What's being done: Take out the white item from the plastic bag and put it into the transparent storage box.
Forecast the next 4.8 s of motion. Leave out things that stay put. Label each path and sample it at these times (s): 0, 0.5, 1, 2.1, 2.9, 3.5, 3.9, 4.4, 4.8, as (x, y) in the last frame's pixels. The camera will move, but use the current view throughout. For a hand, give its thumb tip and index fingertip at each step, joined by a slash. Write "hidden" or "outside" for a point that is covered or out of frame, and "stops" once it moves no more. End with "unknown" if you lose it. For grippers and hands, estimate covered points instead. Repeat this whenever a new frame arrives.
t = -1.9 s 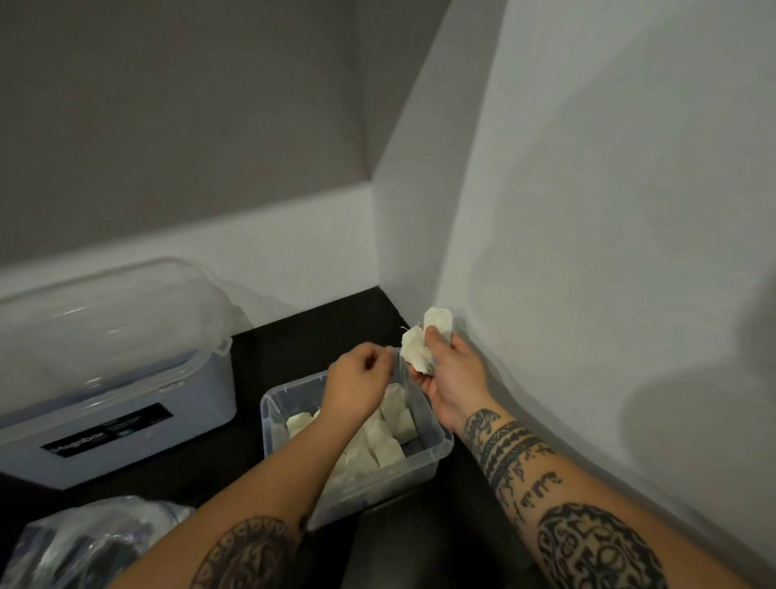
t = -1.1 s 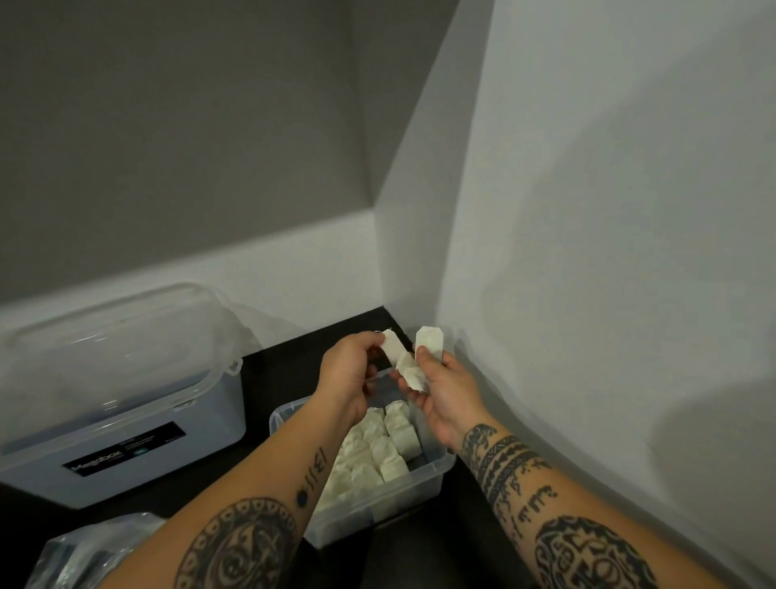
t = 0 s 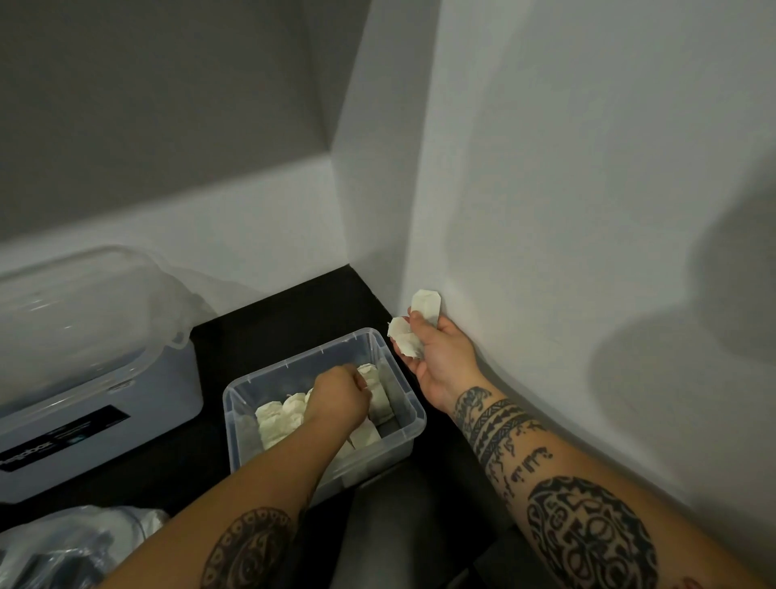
white tea bag: (399, 330) (389, 336) (365, 333) (381, 411) hidden hidden hidden hidden hidden
white tea bag: (411, 346) (400, 351) (376, 348) (403, 344) (374, 330) (384, 410) (390, 417) hidden hidden
white tea bag: (426, 307) (415, 311) (392, 305) (420, 310) (395, 296) (419, 305) (421, 308) (374, 312) (354, 326)
left hand: (362, 391)/(364, 392) (367, 399)/(363, 395) (357, 323)/(360, 332) (375, 403)/(374, 399) (373, 329)/(371, 336) (376, 402)/(370, 399) (383, 415)/(374, 408) (340, 289)/(346, 294) (352, 318)/(348, 314)
right hand: (411, 315)/(407, 310) (400, 320)/(397, 316) (381, 315)/(375, 311) (411, 316)/(408, 314) (385, 304)/(377, 301) (413, 310)/(405, 306) (415, 314)/(409, 310) (368, 325)/(373, 313) (371, 318)/(374, 311)

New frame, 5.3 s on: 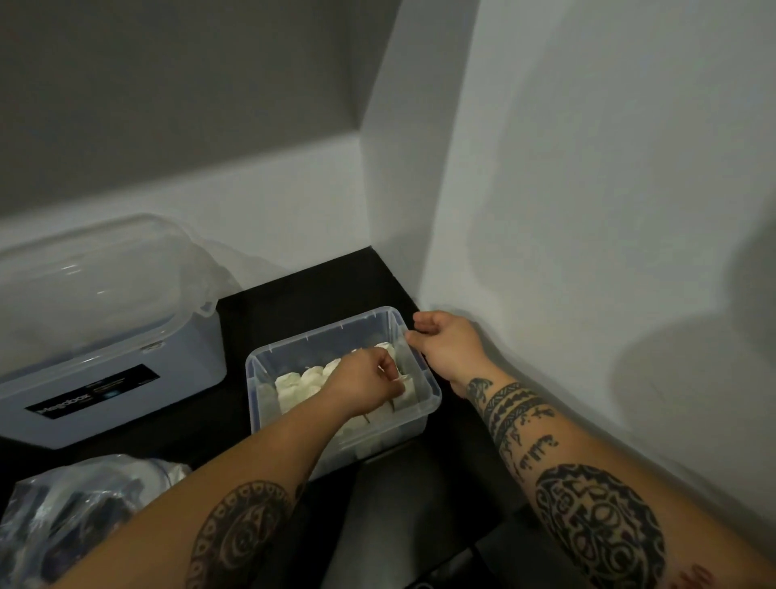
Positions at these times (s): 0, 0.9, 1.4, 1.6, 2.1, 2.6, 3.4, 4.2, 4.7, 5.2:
clear plastic bag: (82, 516) (82, 516) (82, 516) (82, 516) (82, 516) (84, 554) (105, 529) (80, 536) (64, 525) (64, 525)
white tea bag: hidden hidden hidden hidden hidden hidden hidden (106, 558) (64, 469) (109, 356)
white tea bag: hidden hidden hidden hidden hidden hidden (107, 493) hidden hidden (44, 358)
left hand: (401, 386)/(394, 379) (409, 403)/(391, 354) (415, 398)/(392, 348) (392, 349)/(375, 337) (104, 349)/(103, 366) (89, 506)/(85, 529) (115, 503)/(122, 497) (46, 519)/(63, 491) (14, 455)/(55, 470) (86, 342)/(88, 346)
right hand: (406, 333)/(415, 313) (401, 330)/(410, 311) (401, 331)/(410, 317) (397, 315)/(403, 299) (141, 368)/(140, 354) (96, 494)/(167, 446) (153, 473)/(170, 449) (104, 552)/(111, 535) (47, 473)/(70, 459) (107, 355)/(121, 344)

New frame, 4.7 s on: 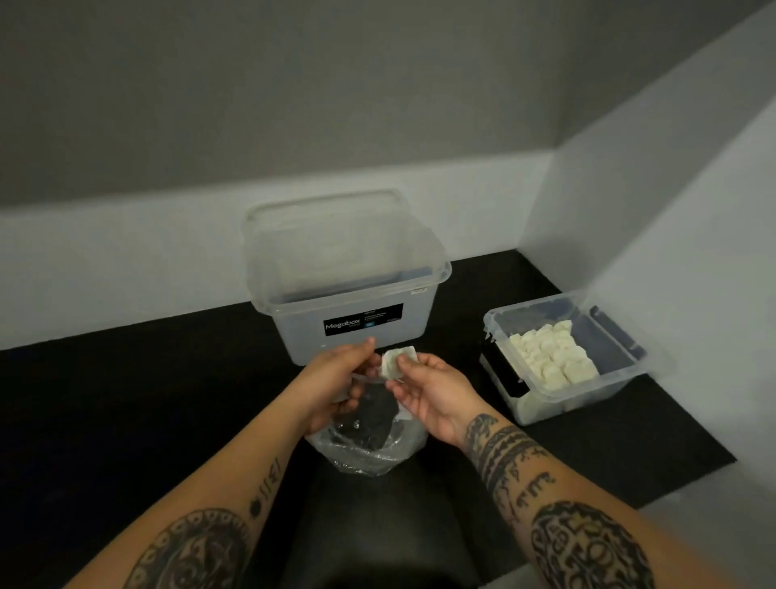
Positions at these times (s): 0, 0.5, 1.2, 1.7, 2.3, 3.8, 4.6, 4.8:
white tea bag: (398, 362) (479, 277) (627, 273) (595, 337) hidden hidden hidden hidden
white tea bag: hidden (437, 271) (594, 267) hidden hidden (626, 288) (607, 365) hidden
left hand: (375, 343)/(381, 364) (469, 264)/(471, 267) (629, 264)/(626, 264) (597, 349)/(597, 341) (593, 369)/(560, 334) (626, 269)/(624, 266) (598, 361)/(605, 362) (586, 363)/(593, 363)
right hand: (396, 361)/(393, 358) (482, 276)/(479, 271) (627, 269)/(621, 268) (626, 313)/(622, 306) (623, 317)/(616, 310) (624, 286)/(626, 285) (616, 309)/(610, 304) (614, 308)/(610, 304)

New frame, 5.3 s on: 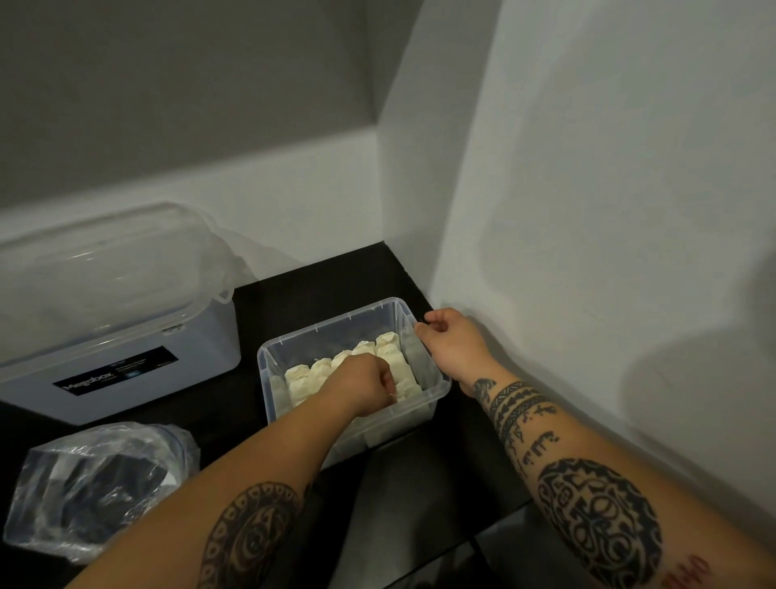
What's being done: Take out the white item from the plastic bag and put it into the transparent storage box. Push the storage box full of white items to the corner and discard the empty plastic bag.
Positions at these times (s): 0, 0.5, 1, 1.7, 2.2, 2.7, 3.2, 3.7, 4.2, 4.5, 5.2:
small transparent storage box: (354, 379) (354, 379) (354, 379) (346, 360) (333, 293) (328, 268) (326, 268) (318, 278) stops
clear plastic bag: (102, 488) (102, 488) (102, 488) (102, 488) (102, 488) (102, 488) (102, 488) (102, 488) (86, 503) (115, 463) outside
left hand: (386, 397)/(390, 395) (381, 363)/(375, 360) (292, 376)/(280, 347) (322, 419)/(264, 334) (313, 325)/(262, 278) (304, 296)/(256, 262) (295, 321)/(265, 282) (65, 440)/(82, 420) (39, 483)/(75, 472) (110, 452)/(133, 432) outside/(409, 585)
right hand: (418, 319)/(426, 311) (419, 318)/(424, 318) (424, 322)/(441, 315) (388, 365)/(418, 316) (365, 281)/(389, 248) (357, 256)/(376, 226) (367, 265)/(399, 248) (190, 444)/(216, 420) (110, 492)/(124, 452) (58, 565)/(73, 512) outside/(443, 556)

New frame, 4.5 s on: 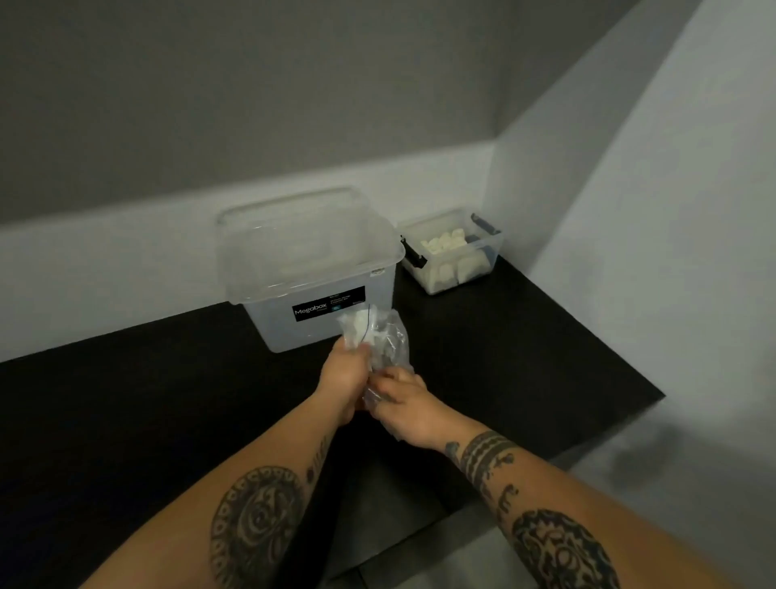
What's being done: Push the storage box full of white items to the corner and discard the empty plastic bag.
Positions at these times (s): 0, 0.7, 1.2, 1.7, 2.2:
clear plastic bag: (378, 347) (609, 440) outside outside outside
left hand: (369, 342)/(369, 336) (620, 411)/(602, 424) outside outside/(587, 582) outside/(571, 581)
right hand: (369, 401)/(358, 376) (611, 427)/(622, 407) outside outside outside

